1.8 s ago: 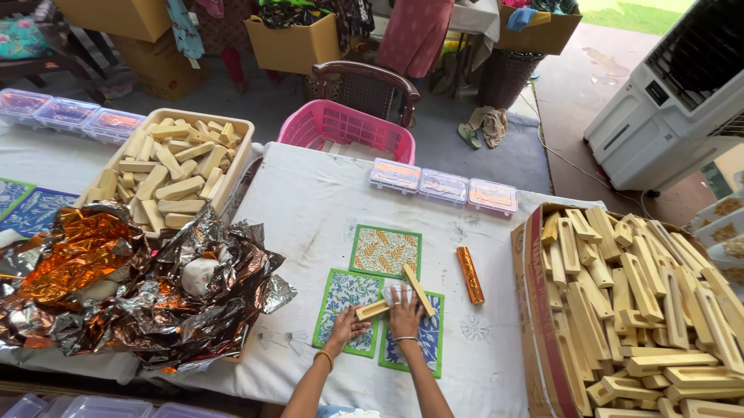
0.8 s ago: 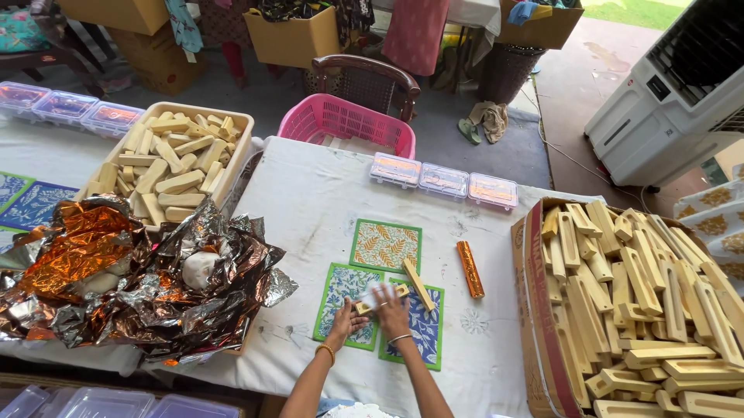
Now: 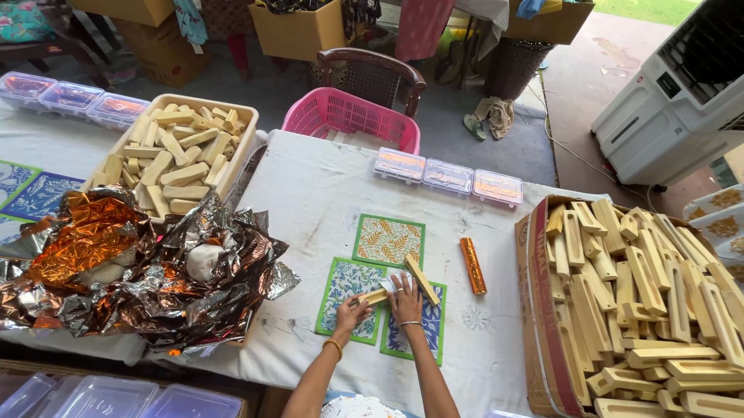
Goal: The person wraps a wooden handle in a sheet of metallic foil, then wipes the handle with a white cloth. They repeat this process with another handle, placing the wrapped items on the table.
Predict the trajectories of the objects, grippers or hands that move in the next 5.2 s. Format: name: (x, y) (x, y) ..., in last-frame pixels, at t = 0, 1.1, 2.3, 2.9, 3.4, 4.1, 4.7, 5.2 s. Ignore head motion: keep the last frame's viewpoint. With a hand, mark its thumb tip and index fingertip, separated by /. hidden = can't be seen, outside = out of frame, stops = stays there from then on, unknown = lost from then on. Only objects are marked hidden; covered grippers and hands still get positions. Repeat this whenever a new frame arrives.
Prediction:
light wooden handle: (377, 295) (384, 297) (390, 300) (389, 298) (392, 294) (396, 291) (392, 295) (383, 297)
white cloth: (395, 284) (362, 300) (376, 299) (373, 298) (370, 300) (378, 299) (371, 298) (384, 292)
left hand: (368, 300)/(366, 293) (362, 310)/(357, 300) (370, 310)/(360, 299) (369, 314)/(363, 298) (370, 316)/(365, 300) (376, 316)/(368, 299) (362, 311)/(359, 298) (363, 310)/(362, 294)
right hand: (386, 293)/(391, 275) (358, 315)/(351, 294) (380, 313)/(371, 291) (374, 316)/(371, 291) (374, 316)/(369, 292) (379, 306)/(373, 292) (367, 306)/(366, 287) (387, 307)/(383, 281)

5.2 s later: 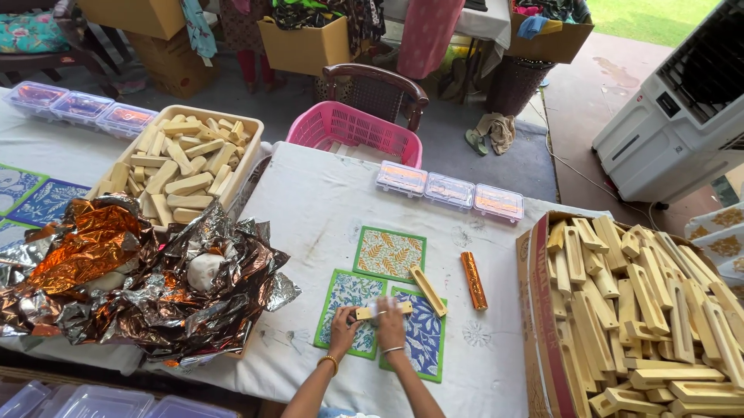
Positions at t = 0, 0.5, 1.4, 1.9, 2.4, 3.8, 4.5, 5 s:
white cloth: (382, 305) (398, 304) (363, 312) (392, 303) (396, 307) (389, 308) (397, 306) (398, 303)
right hand: (385, 321)/(381, 294) (396, 311)/(397, 292) (364, 328)/(358, 304) (390, 314)/(391, 289) (396, 316)/(394, 296) (390, 317)/(385, 301) (395, 314)/(395, 297) (395, 311)/(393, 295)

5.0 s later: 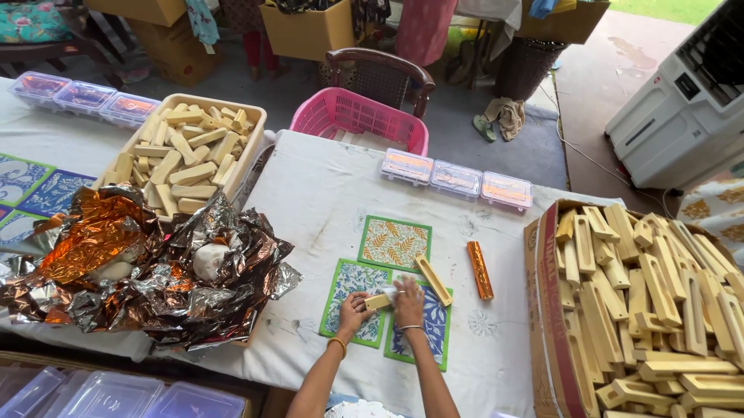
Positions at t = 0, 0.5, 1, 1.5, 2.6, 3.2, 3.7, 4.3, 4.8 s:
light wooden handle: (379, 301) (399, 297) (398, 311) (390, 282) (404, 301) (406, 301) (397, 286) (397, 309) (403, 299)
white cloth: (400, 287) (379, 298) (407, 290) (423, 285) (421, 285) (423, 284) (420, 285) (418, 279) (409, 287)
left hand: (375, 310)/(367, 293) (376, 311)/(368, 292) (396, 330)/(389, 309) (382, 289)/(394, 297) (394, 300)/(388, 320) (399, 301)/(393, 318) (394, 296)/(398, 305) (392, 310)/(389, 340) (395, 302)/(387, 332)
right hand: (397, 295)/(395, 279) (378, 311)/(367, 290) (410, 293)/(407, 282) (450, 285)/(425, 274) (420, 281)/(412, 276) (426, 277)/(420, 273) (452, 281)/(429, 271) (418, 272)/(407, 274) (400, 279)/(395, 282)

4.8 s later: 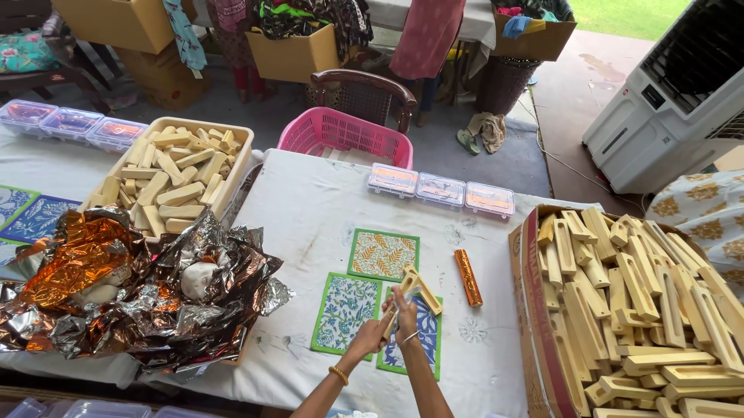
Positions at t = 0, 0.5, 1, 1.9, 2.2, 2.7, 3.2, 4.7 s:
light wooden handle: (398, 307) (406, 309) (400, 307) (412, 301) (413, 289) (400, 277) (411, 327) (399, 324)
white cloth: (402, 295) (416, 306) (402, 306) (413, 307) (411, 296) (400, 296) (427, 303) (418, 313)
left hand: (390, 310)/(383, 341) (399, 330)/(388, 316) (389, 312)/(393, 335) (407, 321)/(392, 317) (394, 313)/(389, 294) (392, 307)/(385, 284) (399, 353)/(401, 323) (387, 326)/(389, 349)
right hand: (393, 286)/(389, 291) (447, 294)/(425, 279) (418, 286)/(393, 286) (412, 284)/(414, 284) (409, 286)/(415, 276) (400, 291)/(398, 277) (419, 289)/(419, 291) (422, 289)/(423, 295)

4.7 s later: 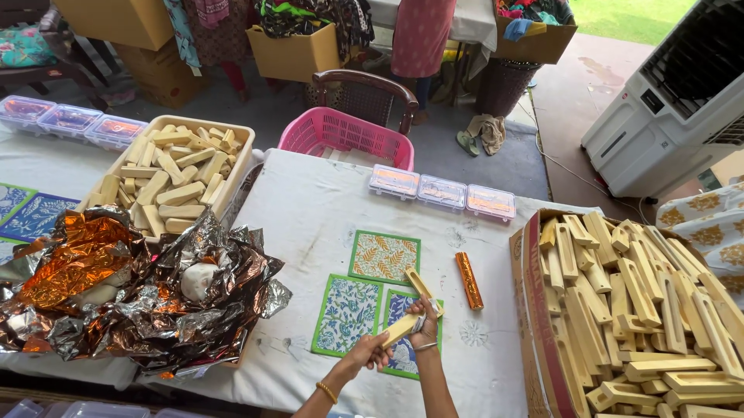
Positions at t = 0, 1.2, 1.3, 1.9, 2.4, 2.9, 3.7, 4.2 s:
light wooden handle: (399, 330) (402, 333) (405, 337) (371, 307) (370, 305) (366, 310) (383, 325) (382, 343)
white cloth: (418, 319) (423, 319) (422, 327) (383, 330) (390, 316) (387, 315) (423, 312) (410, 318)
left hand: (388, 332)/(389, 355) (392, 355)/(380, 356) (396, 359)/(386, 364) (375, 310)/(367, 287) (365, 299)/(357, 297) (362, 308)/(355, 306) (374, 329)/(368, 326) (381, 335)/(383, 357)
right hand: (422, 295)/(423, 301) (419, 296)/(421, 303) (423, 298)/(422, 298) (362, 338)/(370, 332) (376, 320)/(390, 303) (382, 318)/(387, 301) (407, 304)/(410, 310) (397, 309)/(397, 308)

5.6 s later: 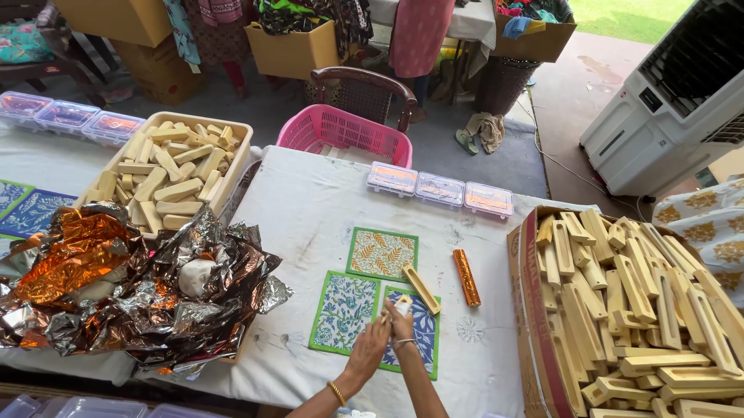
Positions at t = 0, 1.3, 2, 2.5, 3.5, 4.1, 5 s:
light wooden handle: (395, 312) (395, 318) (397, 306) (399, 335) (402, 300) (362, 315) (353, 314)
white cloth: (401, 305) (405, 318) (384, 319) (413, 324) (394, 325) (375, 324) (423, 315)
left hand: (374, 338)/(383, 315) (383, 324)/(386, 333) (374, 324)/(384, 315) (393, 359)/(401, 339) (381, 322)/(388, 333) (374, 318)/(364, 310) (350, 325)/(345, 321)
right hand: (386, 299)/(388, 304) (403, 298)/(404, 297) (380, 306)/(381, 300) (417, 298)/(417, 302) (387, 308)/(387, 307) (363, 331)/(374, 314) (408, 314)/(431, 303)

